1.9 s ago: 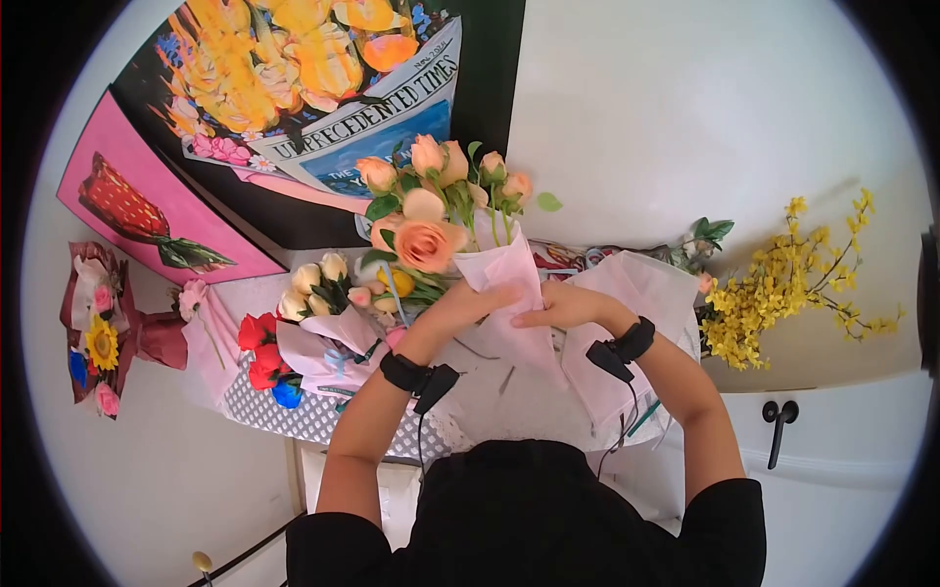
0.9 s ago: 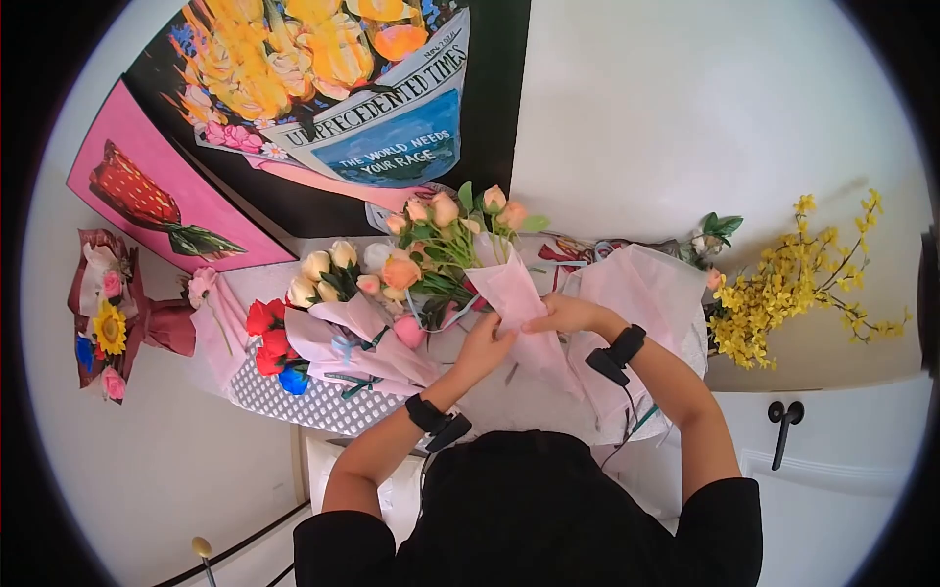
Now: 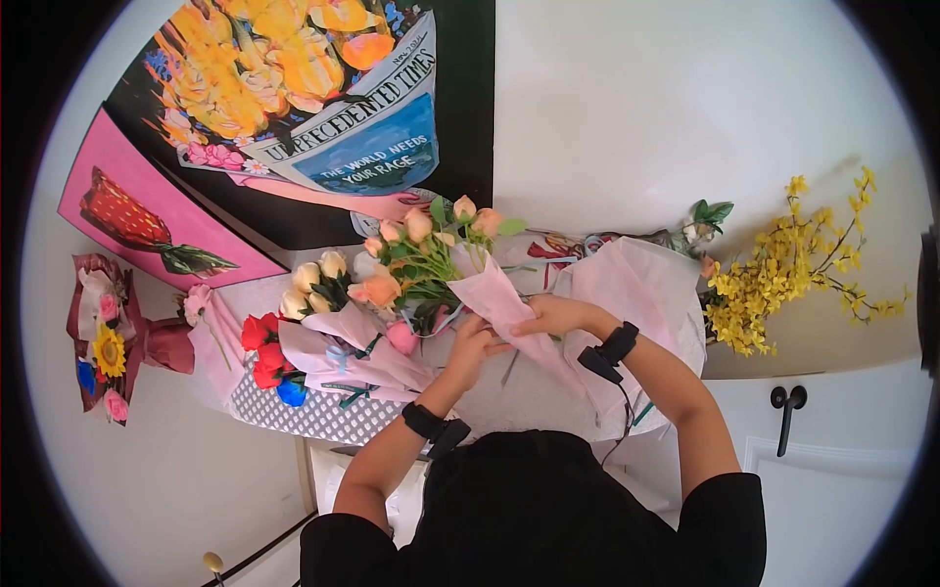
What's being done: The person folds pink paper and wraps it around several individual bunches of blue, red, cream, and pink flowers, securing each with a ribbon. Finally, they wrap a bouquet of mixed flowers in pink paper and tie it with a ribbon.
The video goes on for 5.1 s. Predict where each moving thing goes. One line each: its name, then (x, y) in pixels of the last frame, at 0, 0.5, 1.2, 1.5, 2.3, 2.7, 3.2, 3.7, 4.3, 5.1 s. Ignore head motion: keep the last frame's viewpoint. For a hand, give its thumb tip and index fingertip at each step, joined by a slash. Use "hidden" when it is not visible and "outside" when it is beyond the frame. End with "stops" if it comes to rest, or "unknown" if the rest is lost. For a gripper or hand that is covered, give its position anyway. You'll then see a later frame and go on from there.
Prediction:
left hand: (499, 327)/(501, 307) (503, 313)/(490, 289) (496, 308)/(481, 280) (509, 307)/(496, 277) (490, 280)/(491, 273) (494, 280)/(490, 271) (506, 309)/(507, 325) (518, 335)/(515, 330) (514, 326)/(508, 322) (514, 327)/(510, 319)
right hand: (514, 334)/(532, 334) (507, 331)/(525, 296) (554, 271)/(558, 280) (522, 313)/(512, 317) (514, 327)/(515, 332) (520, 322)/(515, 327) (522, 312)/(513, 315) (522, 306)/(542, 297) (549, 313)/(555, 319) (586, 266)/(587, 260)

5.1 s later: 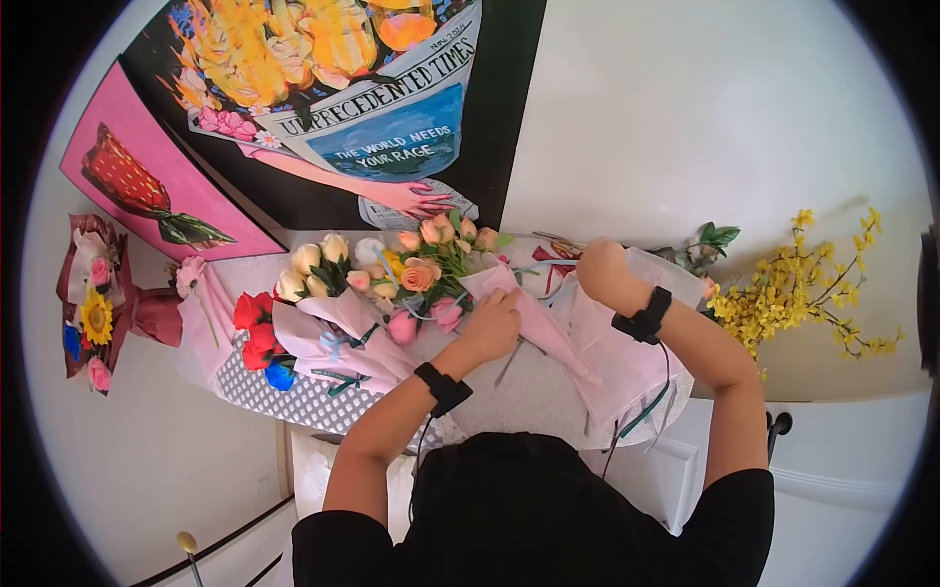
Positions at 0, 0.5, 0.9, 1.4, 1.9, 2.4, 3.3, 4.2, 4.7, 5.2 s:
light blue ribbon: (570, 264) (572, 264) (550, 256) (558, 228) (501, 307) (516, 299) (518, 309) (508, 326) (506, 315) (519, 321)
left hand: (513, 330)/(510, 321) (516, 328)/(510, 321) (514, 329)/(511, 321) (512, 329)/(511, 321) (515, 328)/(512, 320) (519, 329)/(514, 320) (505, 321)/(504, 312) (507, 309)/(517, 296) (494, 309)/(500, 301) (497, 342)/(496, 334)
right hand: (591, 275)/(592, 270) (595, 269)/(592, 262) (562, 246)/(561, 259) (558, 210)/(555, 205) (528, 306)/(522, 297) (517, 297)/(516, 306) (518, 288)/(515, 312) (517, 321)/(510, 312) (533, 307)/(519, 307) (533, 300)/(530, 314)

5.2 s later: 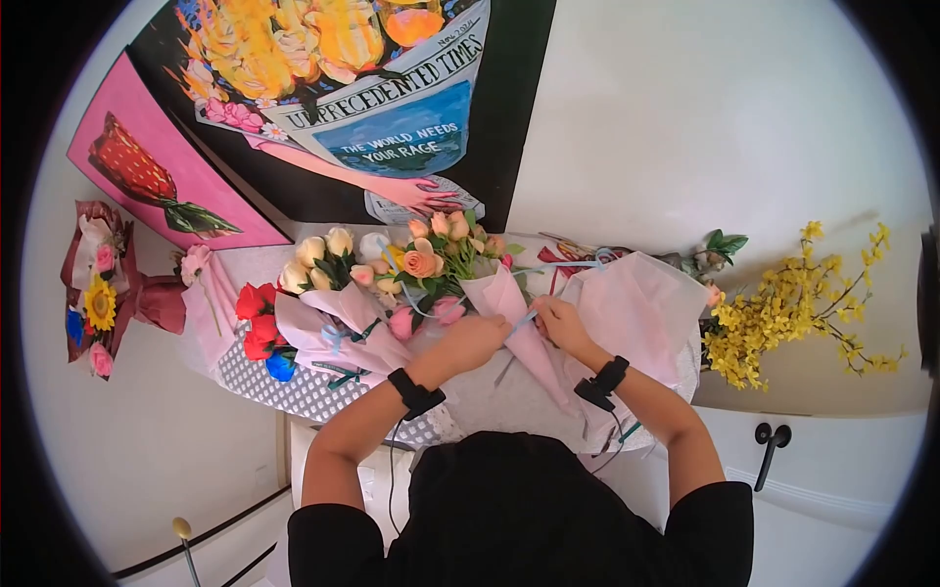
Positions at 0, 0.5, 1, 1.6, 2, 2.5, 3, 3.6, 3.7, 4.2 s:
light blue ribbon: (521, 321) (520, 324) (511, 322) (504, 332) (498, 336) (513, 317) (512, 322) stops
left hand: (499, 342)/(498, 334) (496, 342)/(495, 336) (506, 332)/(501, 322) (501, 317)/(496, 308) (512, 300)/(512, 284) (505, 326)/(505, 313) (509, 328)/(505, 324) (507, 323)/(504, 318) (509, 328)/(506, 322) (508, 328)/(508, 327)
right hand: (537, 301)/(533, 315) (539, 301)/(526, 318) (519, 305)/(509, 303) (512, 329)/(512, 324) (507, 337)/(509, 335) (511, 316)/(515, 329) (514, 325)/(515, 324) stops

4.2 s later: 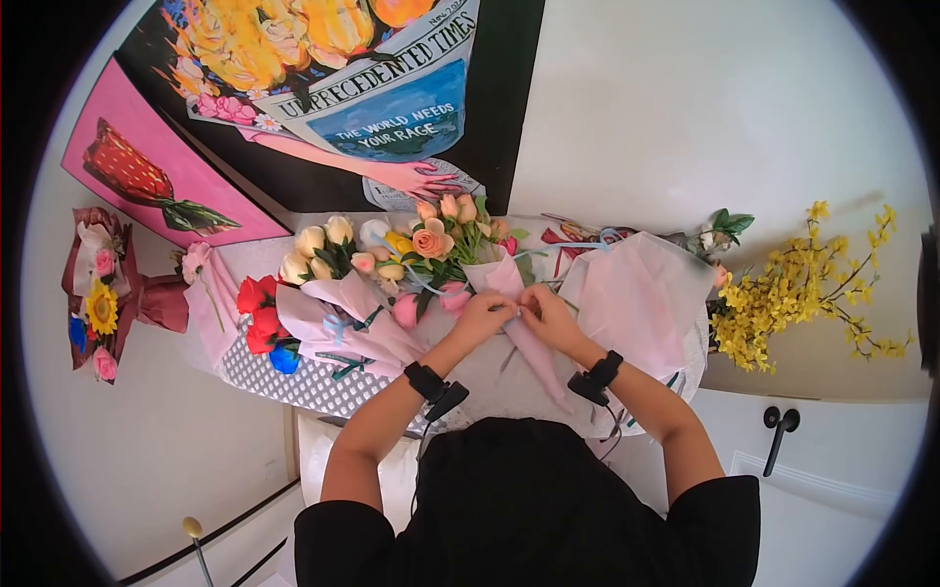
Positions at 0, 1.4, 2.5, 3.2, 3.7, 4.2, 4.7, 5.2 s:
peach rose bouquet in pink paper: (488, 273) (492, 270) (558, 222) (528, 240) (532, 242) (525, 225) (421, 237) (312, 286)
light blue ribbon: (519, 308) (522, 310) (543, 314) (525, 334) (526, 323) (559, 325) (481, 295) (350, 311)
left hand: (513, 312)/(512, 311) (495, 294)/(487, 289) (482, 256)/(454, 183) (471, 213)/(479, 170) (468, 187)/(478, 146) (506, 248)/(560, 236) (415, 225)/(467, 194) (305, 262)/(332, 236)
right hand: (523, 313)/(524, 303) (523, 322)/(533, 310) (536, 288)/(522, 277) (524, 281)/(504, 267) (523, 274)/(520, 250) (558, 233)/(518, 220) (507, 268)/(472, 268) (413, 351)/(420, 363)

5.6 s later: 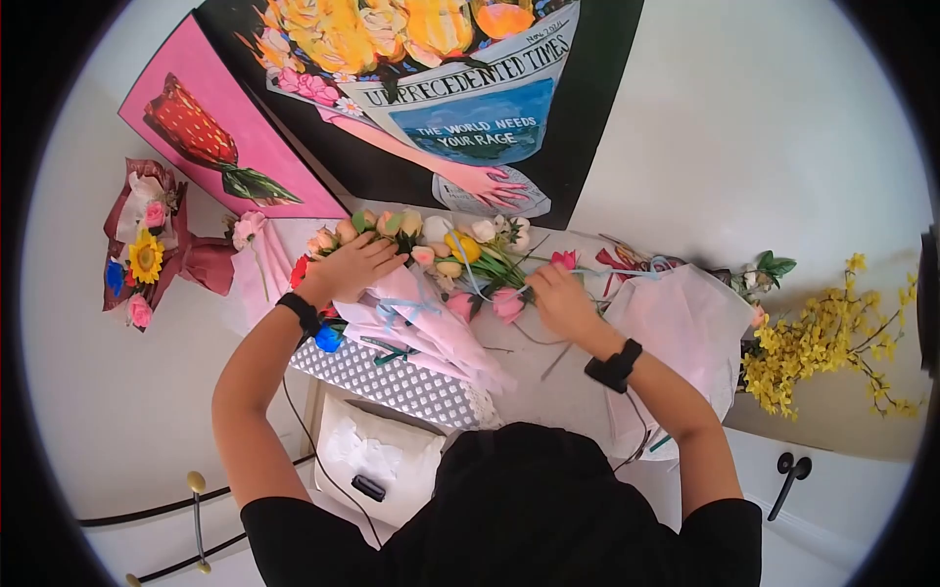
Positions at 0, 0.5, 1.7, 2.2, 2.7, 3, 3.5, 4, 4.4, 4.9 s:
light blue ribbon: (511, 286) (512, 282) (661, 276) stops
bunch of magenta dahlia and pink roses: (558, 267) (558, 267) (558, 271) (638, 200) (551, 225) (529, 249) (587, 224) (572, 202) (649, 172) (698, 191)
left hand: (371, 282)/(404, 256) (454, 310)/(476, 295) (478, 295)/(471, 279) (524, 301)/(520, 281) (511, 290)/(519, 260) (499, 255)/(511, 219) (421, 275)/(419, 252) (439, 272)/(441, 243) (473, 237)/(476, 217) (584, 272)/(597, 253)
right hand: (533, 301)/(527, 289) (557, 271)/(558, 267) (569, 283)/(573, 265) (619, 228)/(623, 213) (563, 265)/(561, 246) (527, 283)/(525, 257) (567, 254)/(584, 222) (555, 252)/(557, 244) (611, 220)/(612, 219) (665, 231)/(666, 228)

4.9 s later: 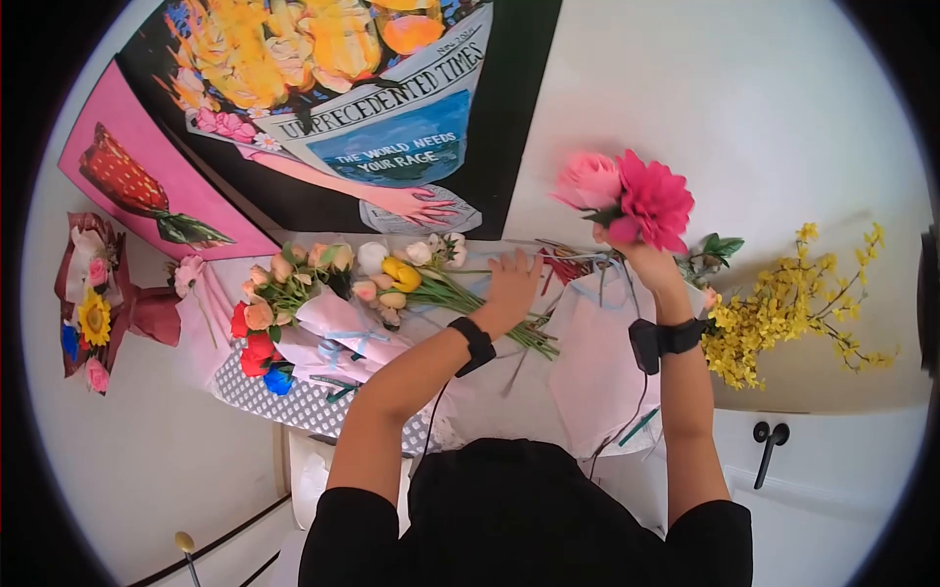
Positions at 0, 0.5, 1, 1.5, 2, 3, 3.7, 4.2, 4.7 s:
bunch of magenta dahlia and pink roses: (632, 198) (614, 205) (577, 201) (533, 228) (554, 219) (597, 222) (621, 187) (616, 184) (625, 180)
white flower stem: (439, 251) (442, 244) (456, 236) (472, 210) (466, 236) (447, 272) stops
pink wrapping paper sheet: (609, 348) (609, 348) (609, 348) (609, 348) (609, 348) (609, 348) (602, 359) (585, 339) (588, 334)
left hand: (524, 280)/(535, 260) (445, 264)/(443, 253) (446, 253)/(449, 240) (478, 234)/(467, 208) (445, 269)/(438, 251) (436, 272)/(443, 260) (570, 330)/(560, 319) (548, 296)/(543, 307) (561, 287)/(568, 290)
right hand: (602, 232)/(603, 227) (589, 243)/(586, 238) (547, 230)/(537, 234) (495, 261)/(490, 238) (515, 256)/(507, 246) (553, 242)/(546, 226) (589, 222)/(586, 217) (587, 216)/(582, 212) (590, 209)/(584, 205)

